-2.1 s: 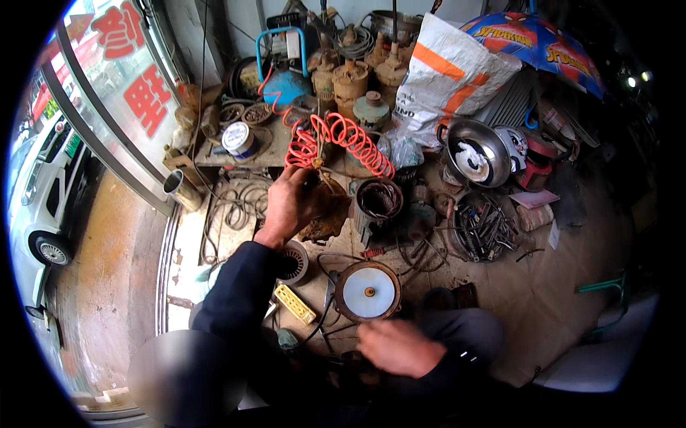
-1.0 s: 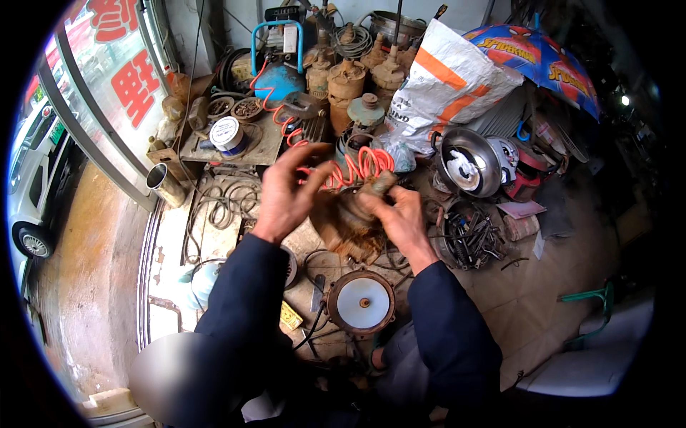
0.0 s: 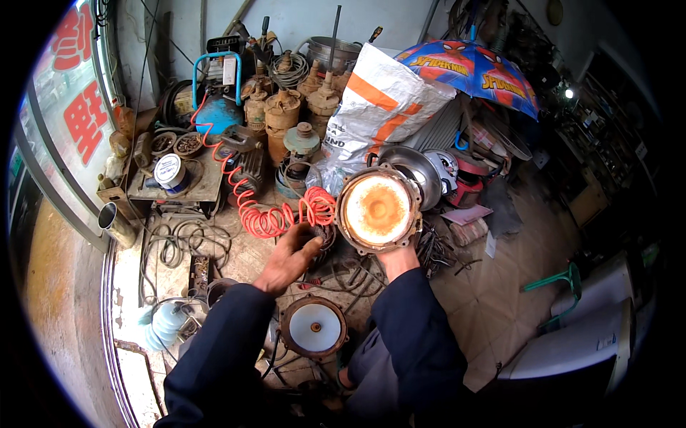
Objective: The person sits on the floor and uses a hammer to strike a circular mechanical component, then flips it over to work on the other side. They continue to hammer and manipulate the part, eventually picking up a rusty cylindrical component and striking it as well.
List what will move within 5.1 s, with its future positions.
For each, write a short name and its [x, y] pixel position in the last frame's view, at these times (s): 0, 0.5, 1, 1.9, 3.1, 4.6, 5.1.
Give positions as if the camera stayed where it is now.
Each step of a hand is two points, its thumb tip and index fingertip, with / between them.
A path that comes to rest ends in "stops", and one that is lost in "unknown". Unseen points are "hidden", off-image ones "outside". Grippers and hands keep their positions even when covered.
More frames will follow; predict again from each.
rusty pump cover with spout and rope: [377, 210] [362, 221] [367, 220] [368, 217] [353, 296] [336, 298] [321, 326]
left hand: [320, 240]/[313, 225] [333, 235]/[332, 219] [330, 234]/[334, 224] [349, 253]/[340, 221] [242, 251]/[241, 239] [226, 287]/[223, 272] [215, 285]/[209, 273]
right hand: [400, 199]/[378, 187] [387, 206]/[366, 199] [387, 202]/[362, 196] [386, 202]/[363, 195] [361, 253]/[352, 259] [355, 266]/[378, 280] [337, 303]/[363, 318]

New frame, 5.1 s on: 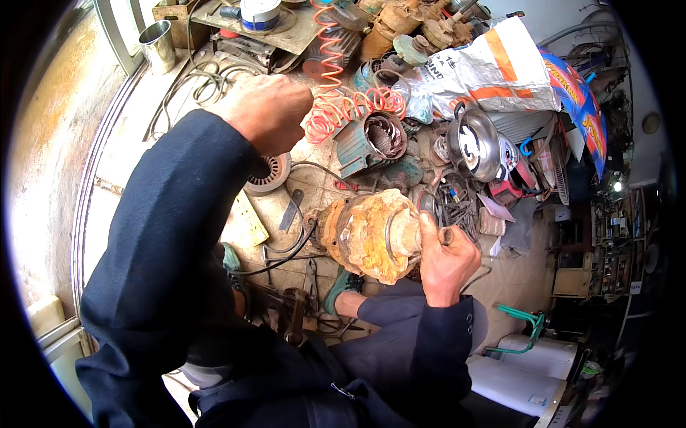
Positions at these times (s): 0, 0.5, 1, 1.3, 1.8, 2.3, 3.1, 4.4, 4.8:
rusty pump cover with spout and rope: [390, 234] [387, 237] [378, 232] [372, 229] [373, 230] [376, 231] [371, 230] [373, 231] [377, 231]
left hand: [292, 129]/[289, 112] [295, 127]/[291, 109] [306, 124]/[301, 115] [293, 118]/[299, 117] [301, 123]/[311, 120] [293, 125]/[304, 122] [295, 125]/[310, 119] [320, 258]/[334, 187] [335, 253]/[350, 195]
right hand: [426, 217]/[440, 245] [424, 219]/[436, 247] [414, 210]/[427, 242] [407, 207]/[420, 238] [405, 217]/[425, 229] [406, 222]/[421, 229] [404, 223]/[417, 228] [397, 237]/[415, 226] [394, 245]/[414, 230]

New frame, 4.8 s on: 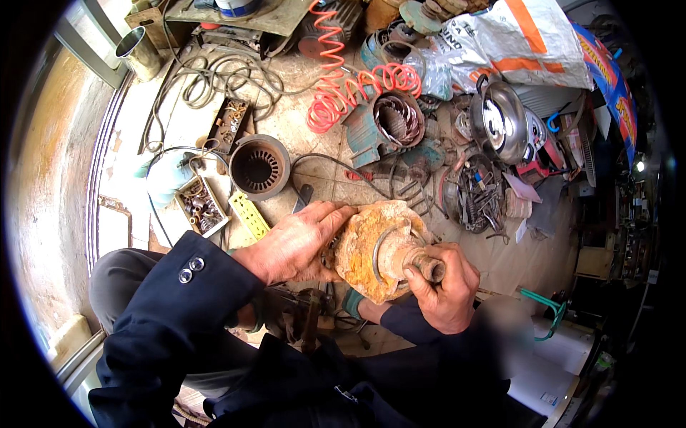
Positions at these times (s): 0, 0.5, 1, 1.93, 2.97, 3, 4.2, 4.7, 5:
rusty pump cover with spout and rope: [386, 251] [382, 249] [380, 252] [345, 225] [342, 235] [346, 236] [390, 249] [383, 243] [380, 242]
claw hammer with green-wrapped handle: hidden hidden hidden hidden hidden hidden [422, 329] [520, 273] [479, 235]
left hand: [340, 274]/[354, 208] [338, 269]/[353, 207] [329, 270]/[347, 204] [313, 263]/[326, 202] [327, 255]/[329, 204] [329, 257]/[331, 203] [386, 279]/[377, 184] [384, 266]/[374, 192] [380, 270]/[372, 194]
right hand: [405, 270]/[429, 253] [406, 266]/[428, 250] [403, 259]/[419, 252] [371, 287]/[378, 276] [356, 274]/[360, 271] [352, 275]/[357, 273] [404, 359]/[403, 359] [506, 320]/[514, 311] [488, 272]/[501, 271]

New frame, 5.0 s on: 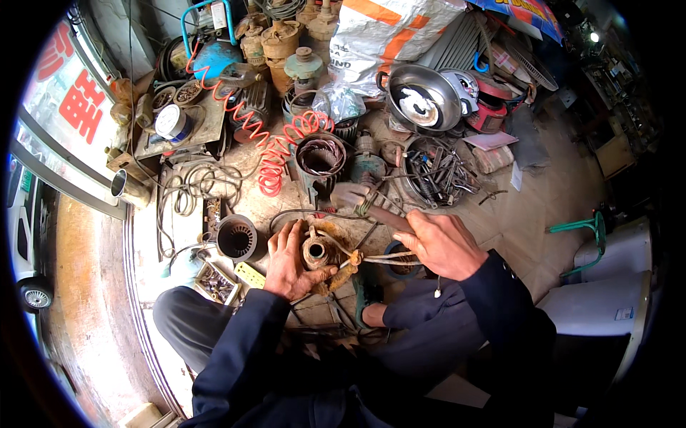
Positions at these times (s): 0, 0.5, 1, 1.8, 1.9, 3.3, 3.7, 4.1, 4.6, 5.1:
claw hammer with green-wrapped handle: [373, 211] [359, 220] [383, 205] [446, 208] [426, 284] [379, 312] [372, 309] [328, 255] [305, 255] [439, 278]
left hand: [332, 274]/[298, 221] [331, 279]/[296, 223] [332, 279]/[296, 223] [323, 276]/[293, 220] [325, 272]/[304, 212] [307, 253]/[300, 218] [309, 253]/[301, 217] [326, 268]/[287, 240] [330, 269]/[293, 244] [327, 299]/[289, 266]
right hand: [405, 236]/[421, 229] [385, 239]/[402, 230] [384, 232]/[397, 221] [421, 258]/[421, 254] [404, 318]/[416, 302] [373, 335]/[392, 323] [370, 332]/[385, 328] [319, 303]/[338, 295] [319, 293]/[333, 287] [414, 314]/[416, 317]

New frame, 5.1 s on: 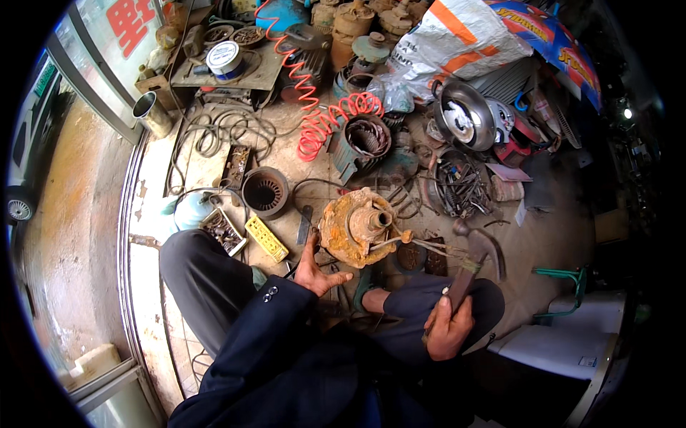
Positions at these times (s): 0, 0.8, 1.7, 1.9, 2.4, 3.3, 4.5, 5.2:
claw hammer with green-wrapped handle: [469, 269] [442, 276] [439, 211] [416, 218] [477, 194] [332, 293] hidden hidden
black power cable: [318, 271] [318, 271] [318, 271] [318, 271] [318, 271] [318, 271] [284, 277] [276, 283]
left hand: [350, 272]/[315, 232] [328, 190]/[330, 198] [331, 194]/[334, 204] [329, 194]/[331, 204] [328, 193]/[329, 205] [243, 225]/[248, 216] [338, 253]/[322, 236] [331, 269]/[318, 257]
right hand: [443, 297]/[441, 301] [433, 307]/[446, 300] [450, 227]/[466, 226] [437, 238]/[451, 233] [476, 221]/[483, 223] [335, 311]/[343, 313] [364, 317]/[369, 312] [347, 311]/[350, 306]

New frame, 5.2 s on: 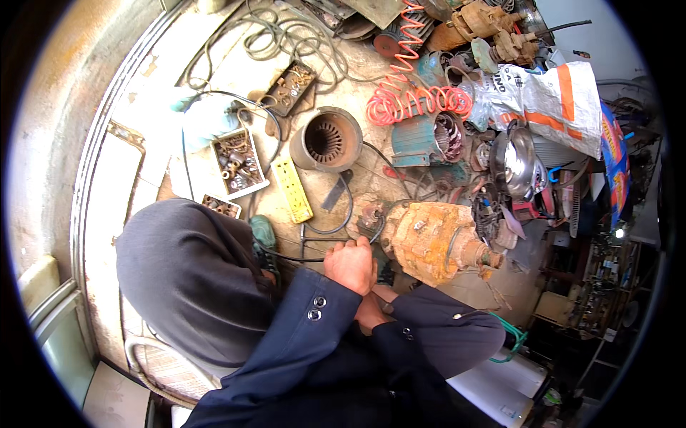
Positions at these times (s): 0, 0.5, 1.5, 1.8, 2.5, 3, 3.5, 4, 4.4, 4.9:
black power cable: [302, 259] [336, 265] [250, 236] [231, 229] [356, 267] stops
left hand: [374, 264]/[361, 244] [53, 254]/[54, 224] [217, 251]/[216, 233] [238, 198]/[232, 193] [268, 208]/[270, 195] [273, 202]/[269, 200] [274, 197]/[269, 199] [275, 194]/[265, 196] [285, 191]/[275, 191] [287, 188]/[282, 189]
right hand: [345, 299]/[347, 293] [339, 290]/[342, 286] [349, 298]/[353, 294] [340, 301]/[345, 298] [327, 296]/[331, 293] [327, 295]/[332, 291] [327, 296]/[335, 297] stops

